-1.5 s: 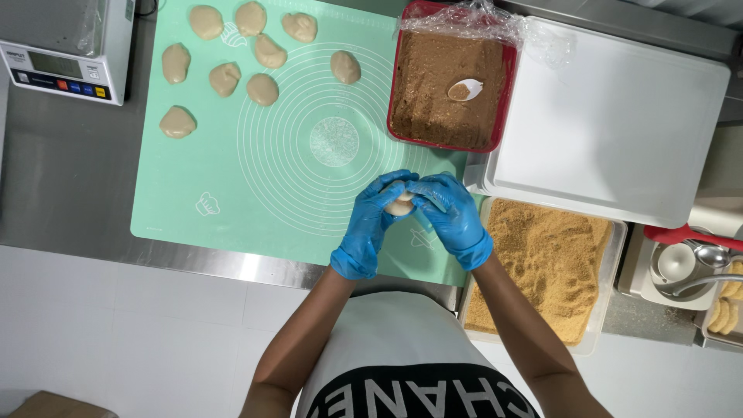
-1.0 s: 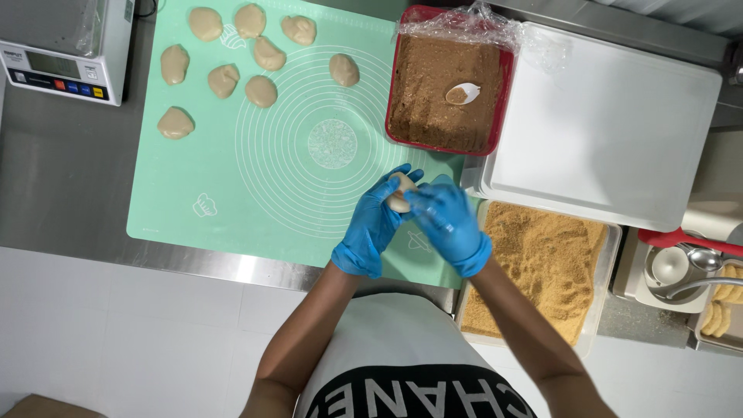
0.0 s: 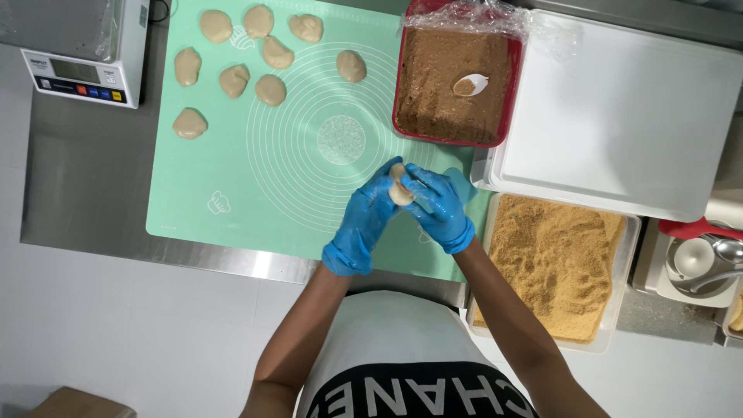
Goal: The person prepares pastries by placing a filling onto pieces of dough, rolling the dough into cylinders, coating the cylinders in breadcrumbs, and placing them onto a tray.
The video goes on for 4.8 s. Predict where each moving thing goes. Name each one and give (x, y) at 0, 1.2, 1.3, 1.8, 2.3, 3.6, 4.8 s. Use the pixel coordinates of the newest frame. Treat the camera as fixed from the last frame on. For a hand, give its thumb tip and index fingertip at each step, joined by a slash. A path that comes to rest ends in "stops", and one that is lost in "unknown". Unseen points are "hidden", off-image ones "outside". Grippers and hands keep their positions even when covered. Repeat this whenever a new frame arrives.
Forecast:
pale dough piece: (399, 186) (380, 204) (380, 205) (379, 221) (373, 217) (374, 217) (390, 192)
left hand: (387, 181)/(403, 167) (370, 197)/(367, 188) (378, 207)/(372, 192) (372, 227)/(370, 217) (359, 215)/(369, 202) (359, 227)/(372, 207) (366, 196)/(386, 184)
right hand: (403, 204)/(405, 183) (393, 212)/(395, 206) (390, 213)/(394, 203) (389, 228)/(390, 218) (388, 211)/(387, 201) (385, 229)/(380, 205) (393, 201)/(392, 176)

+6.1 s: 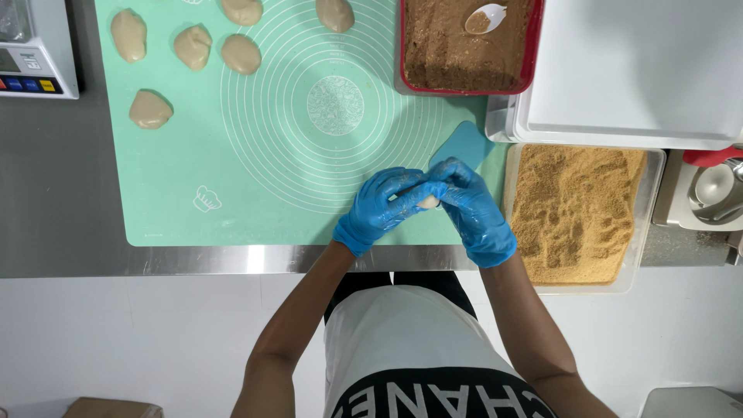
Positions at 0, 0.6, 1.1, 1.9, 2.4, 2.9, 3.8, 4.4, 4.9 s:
pale dough piece: (427, 200) (407, 154) (423, 161) (391, 172) (369, 176) (359, 187) (366, 172) (363, 152) (487, 221)
left hand: (423, 201)/(430, 186) (382, 145)/(407, 126) (426, 164)/(429, 144) (390, 176)/(388, 153) (358, 181)/(350, 160) (345, 186)/(343, 165) (366, 175)/(364, 136) (354, 167)/(355, 136) (466, 225)/(474, 209)
right hand: (435, 185)/(436, 181) (409, 186)/(435, 148) (438, 177)/(448, 166) (413, 181)/(414, 166) (394, 178)/(391, 159) (396, 160)/(395, 141) (450, 179)/(447, 161) (374, 159)/(363, 134) (520, 226)/(501, 209)

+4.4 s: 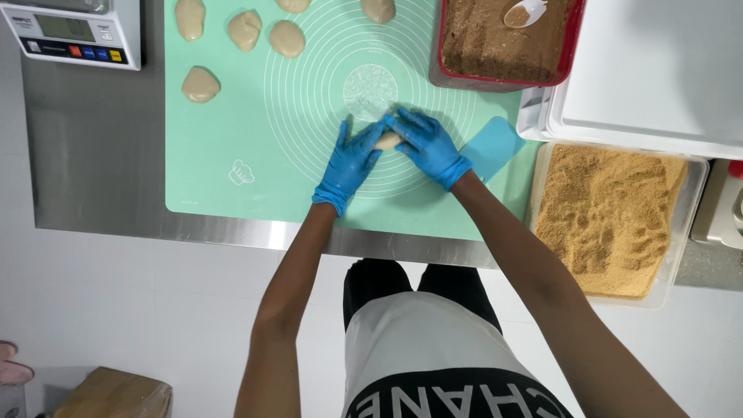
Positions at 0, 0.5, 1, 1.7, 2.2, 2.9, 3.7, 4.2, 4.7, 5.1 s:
pale dough piece: (388, 140) (508, 215) (559, 247) (551, 240) (556, 243) (570, 217) (642, 251) outside (728, 260) outside
left hand: (378, 155)/(381, 123) (485, 217)/(495, 202) (557, 255)/(561, 235) (550, 204)/(548, 193) (552, 253)/(554, 220) (564, 226)/(563, 202) (648, 257)/(637, 236) outside (716, 238)/(712, 236) outside
right hand: (397, 148)/(388, 121) (542, 221)/(523, 203) (590, 242)/(581, 236) (585, 205)/(573, 191) (560, 257)/(573, 221) (578, 225)/(575, 200) (670, 265)/(651, 244) outside outside outside

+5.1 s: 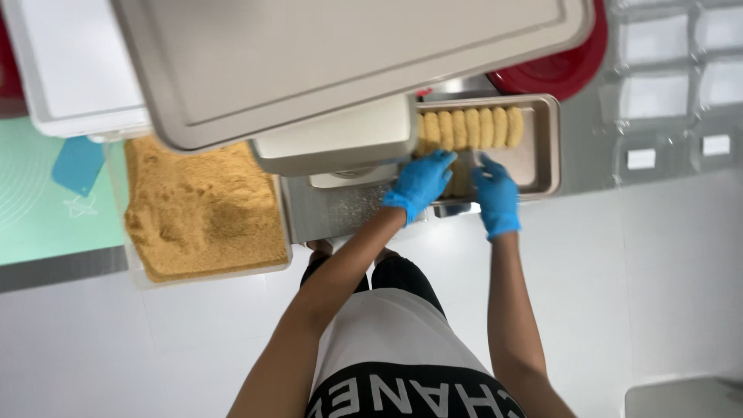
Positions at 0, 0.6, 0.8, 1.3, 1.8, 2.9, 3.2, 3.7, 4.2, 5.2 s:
small white spoon: outside outside outside outside outside outside (6, 36) outside outside outside
left hand: (450, 172)/(452, 158) (151, 213)/(151, 202) outside outside outside outside/(18, 154) outside/(7, 143) outside/(5, 146) outside outside
right hand: (478, 172)/(481, 158) (246, 234)/(210, 192) (174, 223)/(150, 194) outside outside outside outside outside outside outside

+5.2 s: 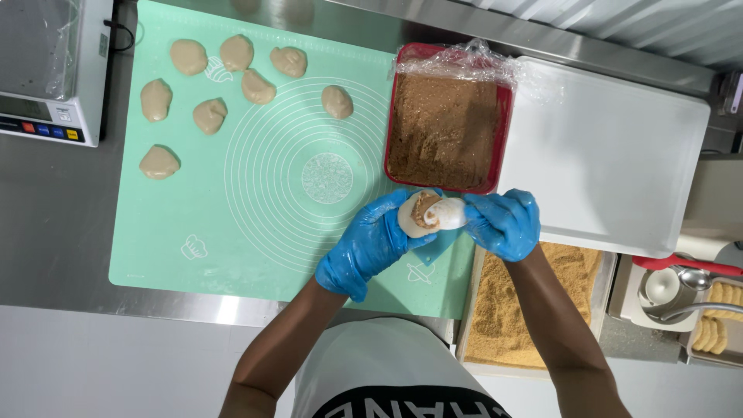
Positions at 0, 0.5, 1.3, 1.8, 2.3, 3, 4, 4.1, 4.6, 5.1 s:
pale dough piece: (419, 214) (413, 212) (414, 221) (401, 219) (401, 219) (411, 212) (371, 237) (369, 234) (372, 233) (369, 241)
small white spoon: (445, 214) (467, 107) stops
left hand: (431, 233)/(434, 194) (417, 221)/(425, 186) (393, 218)/(406, 209) (395, 217)/(399, 199) (395, 207)/(404, 196) (400, 211)/(412, 195) (359, 245)/(358, 236) (359, 239)/(354, 231) (360, 233)/(367, 221) (364, 248)/(365, 232)
right hand: (461, 211)/(466, 212) (451, 200)/(440, 189) (442, 207)/(428, 207) (412, 235)/(406, 209) (417, 233)/(418, 217) (415, 225)/(420, 212) (386, 246)/(386, 237) (385, 240)/(388, 236) (387, 229)/(388, 221) (383, 250)/(370, 235)

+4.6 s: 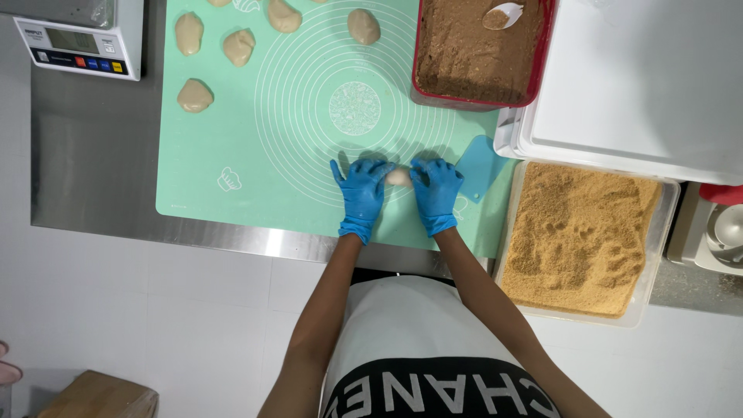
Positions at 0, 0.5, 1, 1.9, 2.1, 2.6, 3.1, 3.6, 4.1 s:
pale dough piece: (397, 176) (394, 185) (395, 185) (394, 167) (392, 161) (386, 152) (387, 137) (402, 165) (429, 188)
left hand: (385, 177)/(392, 163) (388, 193)/(390, 176) (381, 199)/(386, 176) (371, 191)/(389, 171) (383, 189)/(391, 158) (388, 194)/(390, 159) (379, 148)/(382, 121) (407, 176)/(403, 152) (429, 197)/(427, 169)
right hand: (413, 172)/(414, 163) (408, 194)/(395, 177) (411, 193)/(399, 167) (412, 193)/(406, 166) (401, 191)/(398, 157) (406, 188)/(400, 156) (398, 146)/(398, 122) (421, 163)/(418, 145) (445, 174)/(438, 145)

